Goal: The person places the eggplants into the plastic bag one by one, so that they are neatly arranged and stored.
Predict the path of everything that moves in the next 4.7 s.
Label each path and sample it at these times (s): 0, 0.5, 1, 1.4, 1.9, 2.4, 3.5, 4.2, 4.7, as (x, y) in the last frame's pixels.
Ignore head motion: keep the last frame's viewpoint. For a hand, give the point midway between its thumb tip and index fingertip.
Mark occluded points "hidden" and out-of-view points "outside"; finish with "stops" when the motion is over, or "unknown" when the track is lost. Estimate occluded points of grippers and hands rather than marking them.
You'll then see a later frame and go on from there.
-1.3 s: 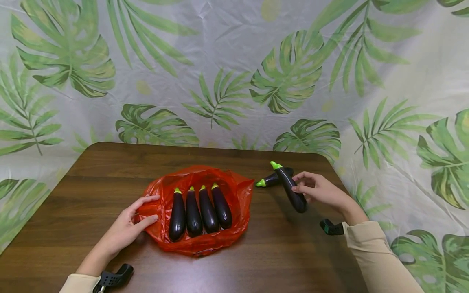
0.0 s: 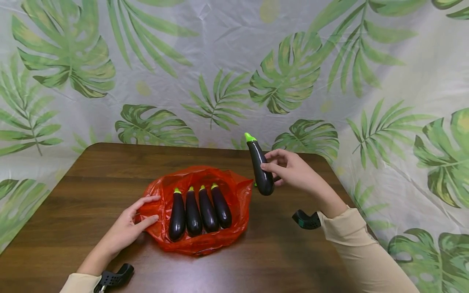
dark purple eggplant with green stem: (259, 165) (234, 172) (217, 181) (205, 187) (197, 204) (191, 210) (185, 209) stops
right hand: (265, 163) (239, 167) (222, 176) (210, 182) (200, 197) (194, 200) (187, 198) (188, 197) (193, 189)

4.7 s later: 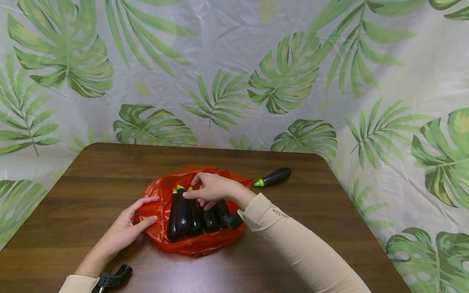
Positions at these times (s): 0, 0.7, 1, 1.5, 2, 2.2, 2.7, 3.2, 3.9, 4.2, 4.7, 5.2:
dark purple eggplant with green stem: (273, 177) (273, 177) (273, 177) (273, 177) (273, 177) (273, 177) (273, 177) (273, 177) (272, 182) (272, 185) (273, 191) (270, 199)
right hand: (192, 189) (199, 178) (210, 169) (232, 154) (256, 153) (264, 156) (278, 163) (281, 168) (281, 179) (282, 182) (281, 189) (275, 197)

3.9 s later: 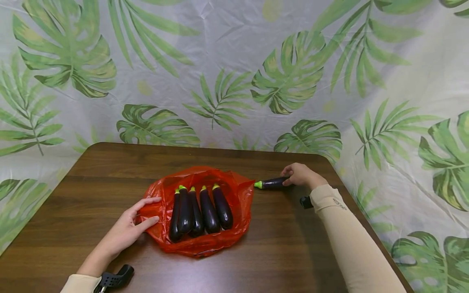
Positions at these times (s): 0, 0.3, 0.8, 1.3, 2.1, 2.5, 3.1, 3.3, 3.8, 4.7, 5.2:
dark purple eggplant with green stem: (275, 184) (275, 187) (276, 193) (273, 201) (269, 202) (274, 190) (280, 174) (279, 170) (270, 164) (244, 177) (224, 188)
right hand: (285, 180) (285, 183) (285, 190) (278, 198) (276, 201) (282, 192) (287, 178) (285, 174) (276, 170) (252, 184) (231, 195)

